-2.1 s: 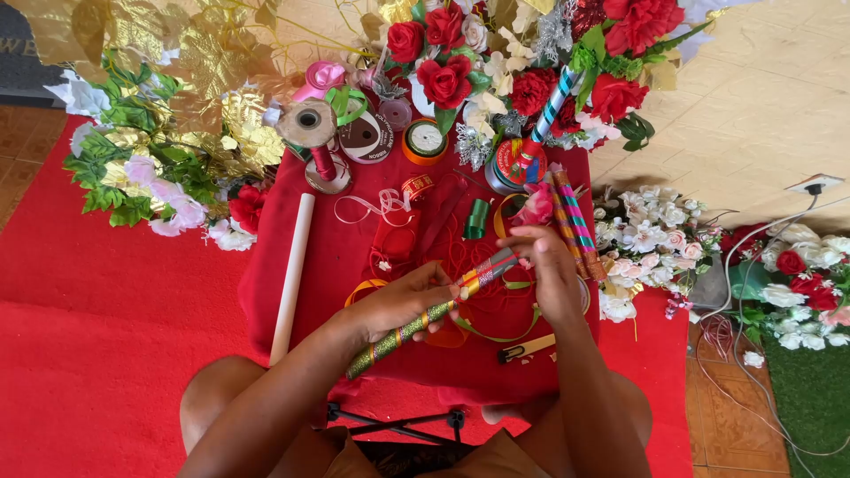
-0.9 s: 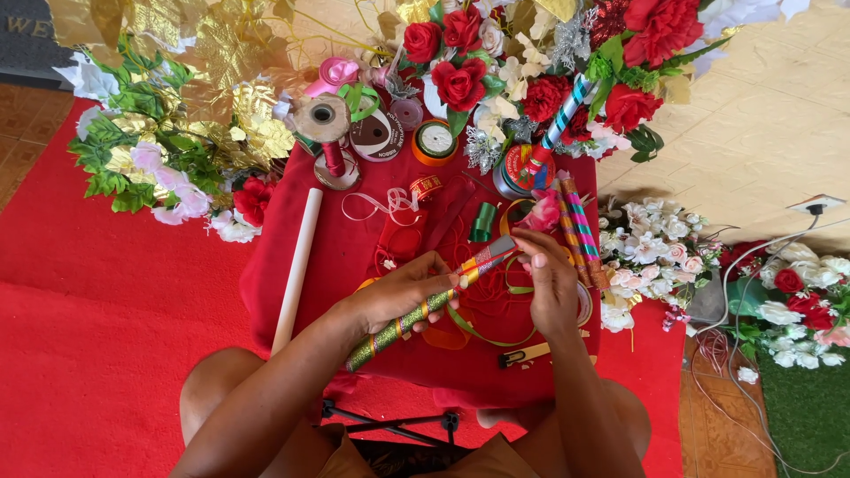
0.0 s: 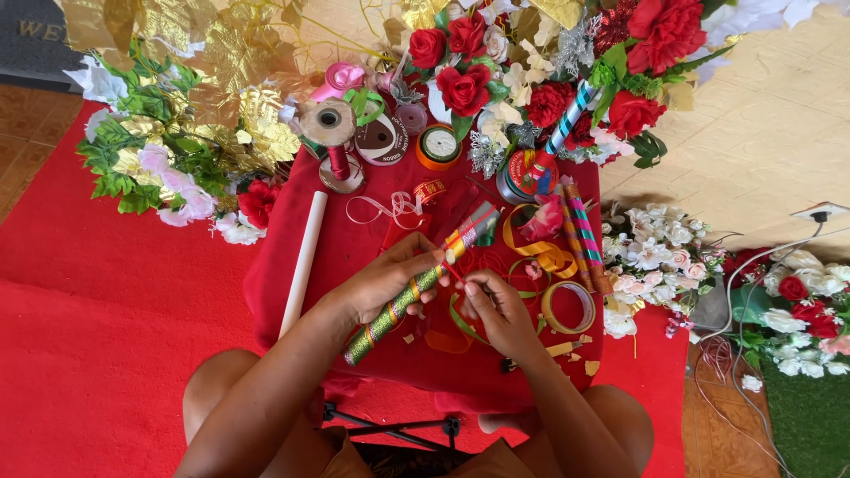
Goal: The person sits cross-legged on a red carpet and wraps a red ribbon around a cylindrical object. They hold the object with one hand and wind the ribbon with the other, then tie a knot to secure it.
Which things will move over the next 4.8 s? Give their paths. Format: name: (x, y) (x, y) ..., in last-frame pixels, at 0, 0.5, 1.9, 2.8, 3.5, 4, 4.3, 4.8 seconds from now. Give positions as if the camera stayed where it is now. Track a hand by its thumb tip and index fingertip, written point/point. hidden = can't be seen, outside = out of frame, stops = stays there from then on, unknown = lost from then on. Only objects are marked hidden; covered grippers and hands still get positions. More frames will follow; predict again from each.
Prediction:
tube wrapped in green and gold foil: (422, 283) (441, 304) (427, 290) (452, 351) (433, 297) (434, 298) (434, 296) (433, 291)
thin red ribbon: (454, 275) (464, 302) (456, 281) (471, 326) (452, 300) (461, 287) stops
left hand: (446, 254)/(445, 258) (456, 294)/(455, 291) (451, 268)/(448, 263) (466, 348)/(465, 336) (449, 301)/(442, 290) (462, 275)/(456, 279) (457, 265)/(456, 276) (456, 263)/(458, 271)
right hand: (471, 287)/(457, 293) (472, 292)/(467, 305) (467, 294)/(453, 298) (474, 304)/(473, 312) (465, 302)/(456, 305) (471, 293)/(458, 292) (469, 294)/(457, 288) (466, 295)/(454, 298)

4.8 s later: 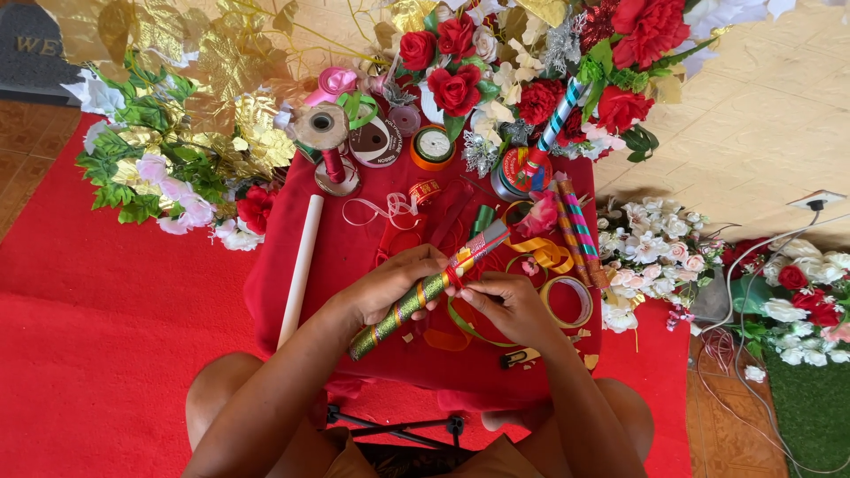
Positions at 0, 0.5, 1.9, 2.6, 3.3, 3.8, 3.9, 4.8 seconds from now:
tube wrapped in green and gold foil: (429, 289) (438, 355) (437, 283) (420, 336) (439, 278) (446, 334) (443, 355) (428, 271)
thin red ribbon: (456, 280) (454, 336) (462, 275) (447, 329) (463, 269) (472, 312) (471, 331) (459, 257)
left hand: (451, 261)/(453, 269) (445, 346)/(452, 337) (449, 266)/(452, 264) (442, 339)/(436, 327) (449, 264)/(449, 255) (455, 329)/(465, 323) (452, 353)/(461, 345) (441, 252)/(435, 245)
right hand: (462, 292)/(450, 296) (464, 310)/(459, 312) (473, 281)/(460, 277) (461, 317)/(459, 322) (477, 280)/(466, 280) (480, 286)/(475, 297) (474, 299)/(471, 306) (474, 277)/(464, 274)

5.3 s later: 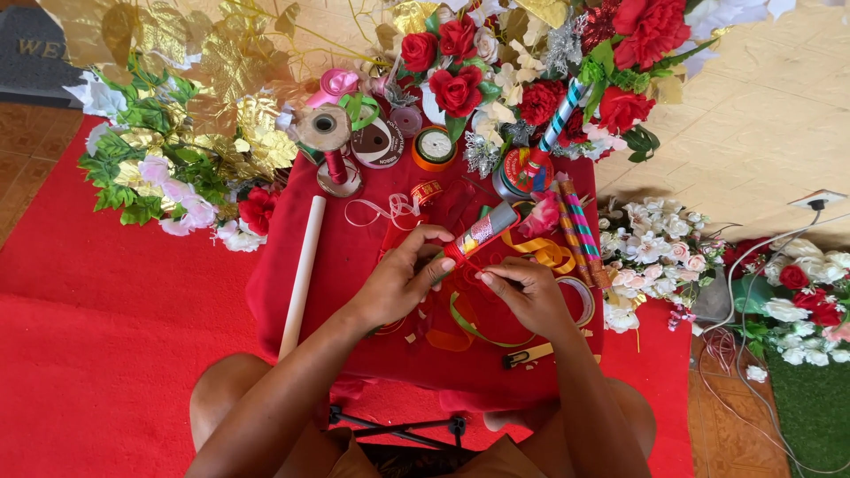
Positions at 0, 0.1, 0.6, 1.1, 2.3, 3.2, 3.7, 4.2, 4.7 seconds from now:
tube wrapped in green and gold foil: (441, 267) (440, 266) (435, 268) (438, 306) outside outside (398, 348) (381, 340) (383, 339)
thin red ribbon: (466, 263) (465, 262) (466, 260) (482, 282) (488, 476) (481, 409) (445, 367) stops
left hand: (450, 262)/(453, 240) (449, 260)/(452, 238) (441, 256)/(448, 236) (447, 280)/(455, 259) outside/(480, 474) outside/(475, 453) (411, 348)/(405, 324) (401, 341)/(397, 313) (388, 334)/(386, 309)
right hand: (484, 276)/(474, 277) (482, 275)/(471, 278) (483, 276)/(473, 281) (508, 294)/(496, 298) (548, 406)/(530, 408) (489, 342)/(480, 333) (493, 382)/(480, 369) (506, 391)/(491, 377) (506, 405)/(489, 395)

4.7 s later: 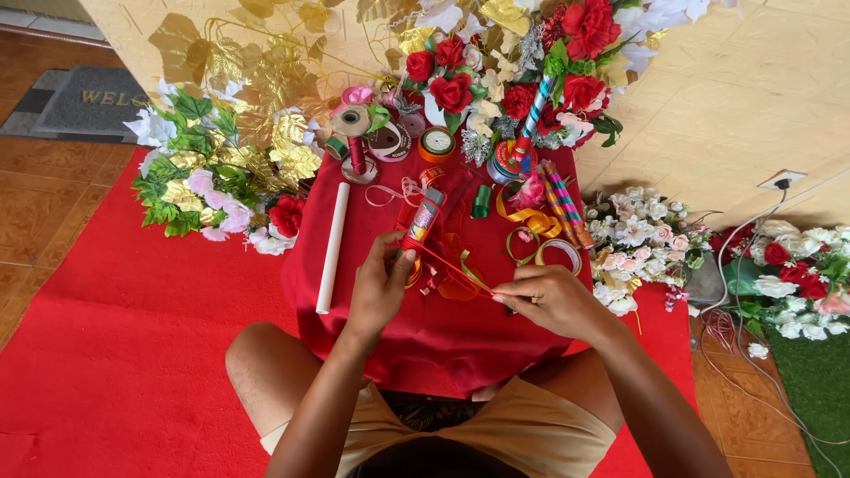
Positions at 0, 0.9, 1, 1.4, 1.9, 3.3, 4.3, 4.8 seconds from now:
tube wrapped in green and gold foil: (404, 259) (430, 308) (430, 313) (428, 322) (382, 330) (434, 328) (428, 338) (428, 321)
thin red ribbon: (454, 270) (466, 293) (466, 300) (450, 314) (479, 312) (461, 302) (462, 317) (463, 306)
left hand: (408, 253)/(405, 238) (437, 276)/(445, 274) (439, 289)/(445, 284) (447, 322)/(444, 309) (398, 326)/(399, 310) (435, 307)/(447, 292) (449, 339)/(447, 322) (442, 310)/(439, 300)
right hand: (502, 298)/(488, 292) (494, 306)/(484, 303) (491, 310)/(484, 310) (454, 323)/(445, 310) (595, 219)/(582, 214) (476, 300)/(477, 319) (476, 321)/(479, 327) (487, 319)/(475, 324)

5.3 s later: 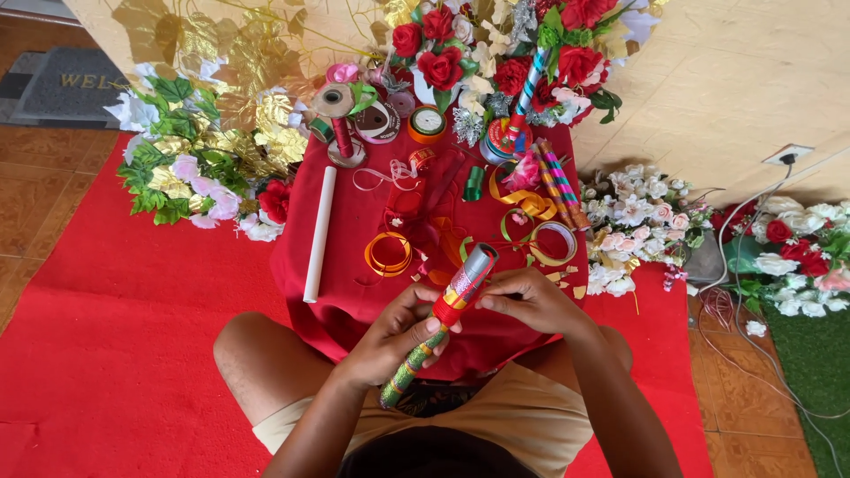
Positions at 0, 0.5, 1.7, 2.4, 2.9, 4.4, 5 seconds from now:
tube wrapped in green and gold foil: (433, 332) (441, 362) (422, 311) (436, 361) (421, 340) (445, 375) (408, 304)
thin red ribbon: (462, 307) (480, 309) (466, 291) (489, 315) (469, 310) (490, 330) (457, 290)
left hand: (437, 323)/(448, 304) (447, 362)/(461, 347) (432, 298)/(431, 281) (453, 367)/(469, 343) (448, 345)/(450, 329) (466, 390)/(483, 371) (431, 306)/(426, 285)
right hand: (480, 301)/(466, 305) (484, 283)/(477, 291) (499, 303)/(488, 309) (493, 293)/(484, 294) (483, 293)/(475, 292) (490, 293)/(481, 286) (479, 298)/(474, 300)

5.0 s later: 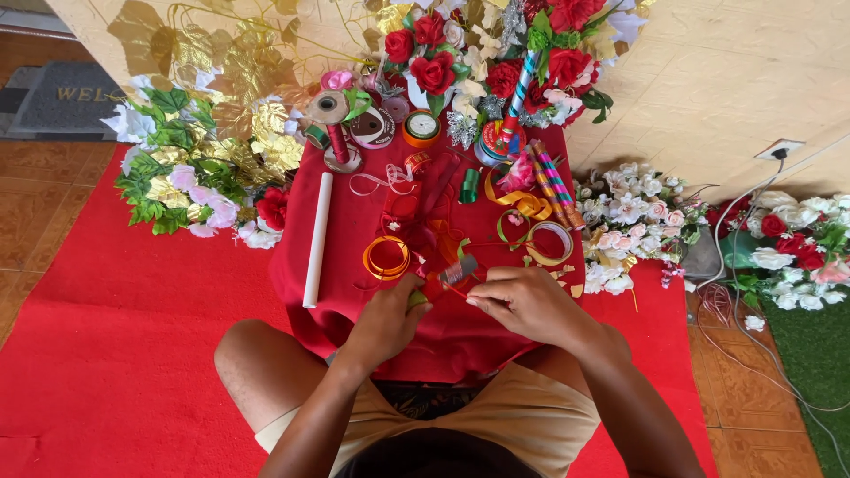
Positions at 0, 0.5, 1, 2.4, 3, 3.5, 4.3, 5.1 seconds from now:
tube wrapped in green and gold foil: (406, 308) (429, 316) (445, 381) (431, 379) (416, 359) (409, 301) (437, 362) (415, 314)
thin red ribbon: (454, 292) (466, 285) (489, 337) (493, 331) (472, 328) (457, 295) (480, 331) (462, 294)
left hand: (429, 309)/(424, 289) (431, 306)/(432, 286) (461, 396)/(481, 370) (440, 392)/(457, 364) (440, 366)/(447, 347) (429, 301)/(421, 280) (453, 368)/(467, 343) (436, 315)/(431, 293)
right hand: (476, 299)/(471, 301) (492, 285)/(481, 288) (487, 308)/(477, 301) (502, 307)/(492, 302) (487, 308)/(479, 307) (481, 312)/(471, 312) (496, 304)/(486, 303) (482, 304)/(471, 304)

